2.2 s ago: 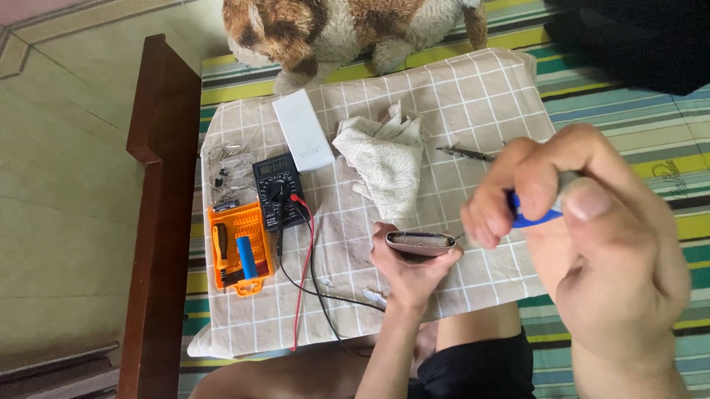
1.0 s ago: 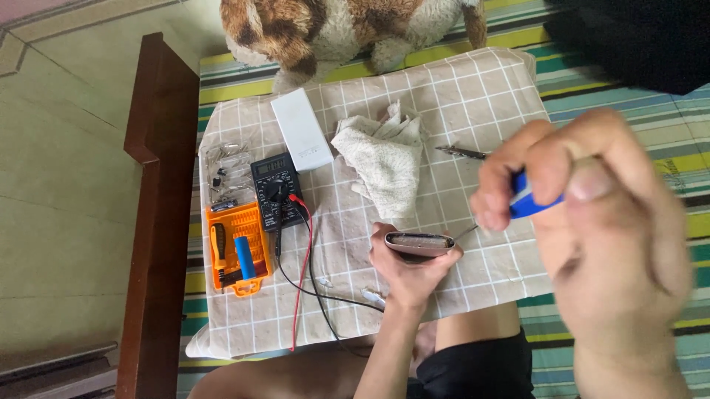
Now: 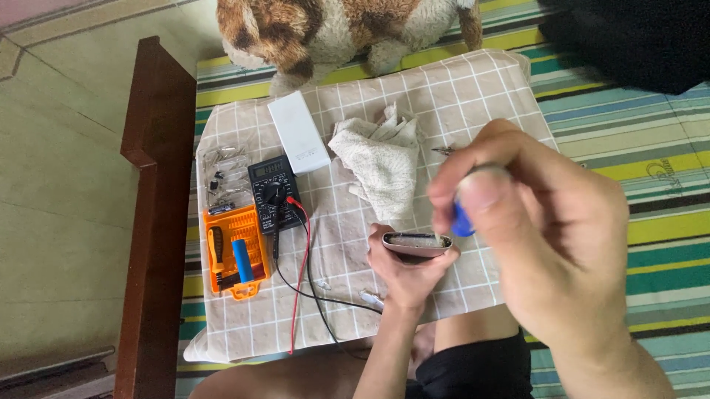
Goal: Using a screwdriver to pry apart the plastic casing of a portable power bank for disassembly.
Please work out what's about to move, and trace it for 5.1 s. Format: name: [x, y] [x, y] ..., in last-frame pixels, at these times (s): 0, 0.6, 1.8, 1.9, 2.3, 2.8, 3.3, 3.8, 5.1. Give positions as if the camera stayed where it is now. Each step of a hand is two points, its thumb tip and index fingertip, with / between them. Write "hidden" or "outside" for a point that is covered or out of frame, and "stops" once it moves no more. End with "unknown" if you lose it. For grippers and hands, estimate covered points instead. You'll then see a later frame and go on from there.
rose-gold power bank: [416, 246] [414, 251] [428, 232] [428, 236] [444, 292] [455, 244] [456, 245] [447, 258] [455, 249]
blue and grey screwdriver: [463, 217] [502, 208] [486, 221] [487, 228] [492, 243] [507, 275] [526, 285] [520, 243] [522, 276]
left hand: [456, 246]/[392, 231] [459, 250]/[390, 235] [432, 277]/[442, 219] [431, 276]/[448, 235] [438, 284]/[450, 265] [450, 267]/[472, 231] [449, 264]/[472, 234] [449, 273]/[471, 233] [467, 269]/[463, 236]
right hand: [472, 186]/[444, 194] [507, 176]/[486, 226] [507, 200]/[481, 263] [507, 207]/[480, 266] [494, 229]/[487, 281] [529, 289]/[472, 269] [528, 257]/[519, 314] [525, 197]/[509, 261] [597, 281]/[516, 274]

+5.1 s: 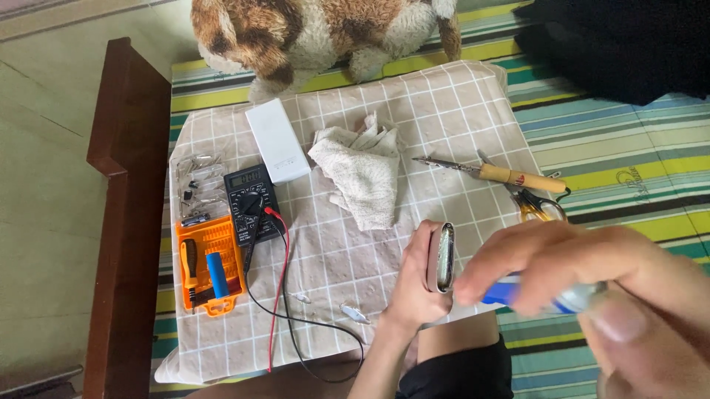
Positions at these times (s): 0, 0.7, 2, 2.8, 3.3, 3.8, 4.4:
rose-gold power bank: [440, 258] [440, 258] [430, 266] [360, 212] [346, 193] [357, 199] [361, 202]
blue and grey screwdriver: [513, 292] [525, 285] [612, 309] [399, 76] [374, 55] [395, 38] [384, 48]
left hand: [453, 278]/[448, 245] [449, 279]/[445, 244] [451, 269]/[407, 231] [376, 219]/[365, 188] [372, 202]/[363, 195] [379, 220]/[378, 194] [382, 217]/[383, 189]
right hand: [588, 296]/[506, 289] [604, 295]/[557, 300] outside/[707, 337] [412, 47]/[393, 103] [378, 24]/[374, 77] [398, 8]/[387, 64] [387, 8]/[384, 65]

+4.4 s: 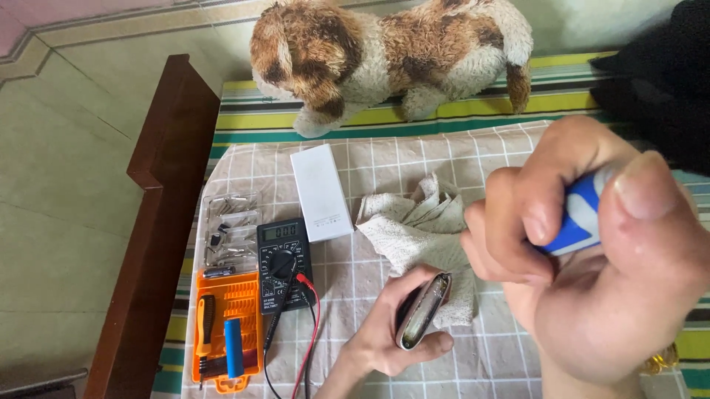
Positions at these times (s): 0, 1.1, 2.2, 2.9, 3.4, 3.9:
rose-gold power bank: [423, 311] [433, 332] [437, 338] [436, 336] [441, 335] [432, 331]
blue and grey screwdriver: [571, 222] [567, 244] [532, 249] [550, 305] [527, 332] [574, 316]
left hand: [451, 343]/[451, 296] [457, 356]/[453, 300] [458, 367]/[443, 299] [465, 366]/[446, 301] [465, 364]/[446, 298] [450, 352]/[437, 305]
right hand: [619, 183]/[547, 228] [672, 210]/[567, 278] [607, 188]/[521, 219] [615, 263]/[525, 275] [604, 302]/[490, 332] [615, 268]/[558, 303]

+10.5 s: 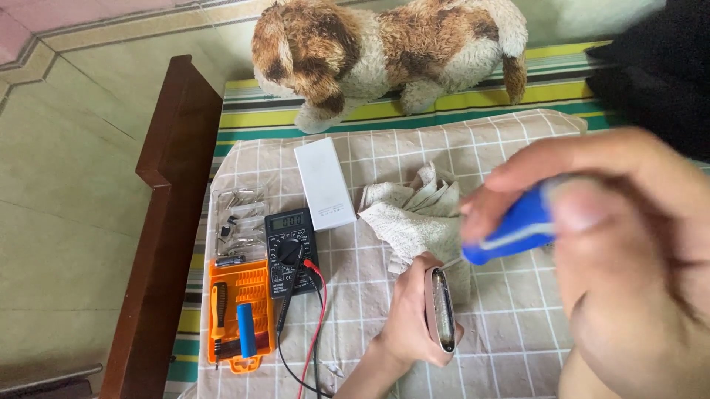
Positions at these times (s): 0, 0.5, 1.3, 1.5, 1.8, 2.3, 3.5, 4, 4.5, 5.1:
rose-gold power bank: [439, 310] [439, 311] [413, 289] [412, 277] [407, 273] [405, 271] [404, 267] [401, 267] stops
blue and grey screwdriver: [515, 229] [501, 245] [528, 211] [519, 196] [508, 185] [511, 179] [505, 176] [507, 172] [514, 173] [500, 170]
left hand: [455, 329]/[441, 278] [458, 329]/[442, 277] [439, 262]/[377, 261] [444, 263]/[374, 256] [441, 261]/[370, 253] [442, 259]/[368, 250] [439, 255]/[369, 247] [438, 257]/[367, 247] stops
right hand: [641, 219]/[525, 222] [589, 249]/[468, 179] [544, 172]/[551, 241] [540, 147]/[547, 208] [530, 136]/[535, 190] [537, 121]/[534, 179] [538, 124]/[534, 180] [541, 119]/[535, 180] [551, 122]/[541, 181] [534, 124]/[533, 189]

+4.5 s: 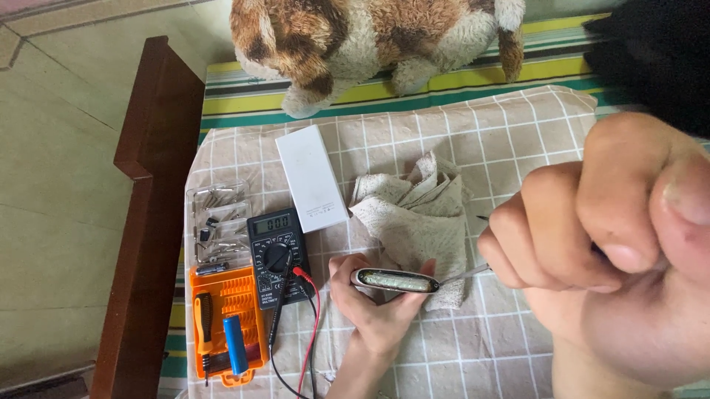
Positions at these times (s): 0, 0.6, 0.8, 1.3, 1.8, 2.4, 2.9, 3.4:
blue and grey screwdriver: [582, 248] [567, 251] [565, 249] [560, 258] [571, 270] [570, 267] [561, 269] [554, 270]
right hand: [671, 195]/[618, 255] [658, 212]/[609, 270] [653, 208]/[611, 270] [644, 225]/[611, 274] [615, 273]/[628, 290] [648, 238]/[617, 281] [580, 293]/[615, 288] [599, 275]/[605, 290]

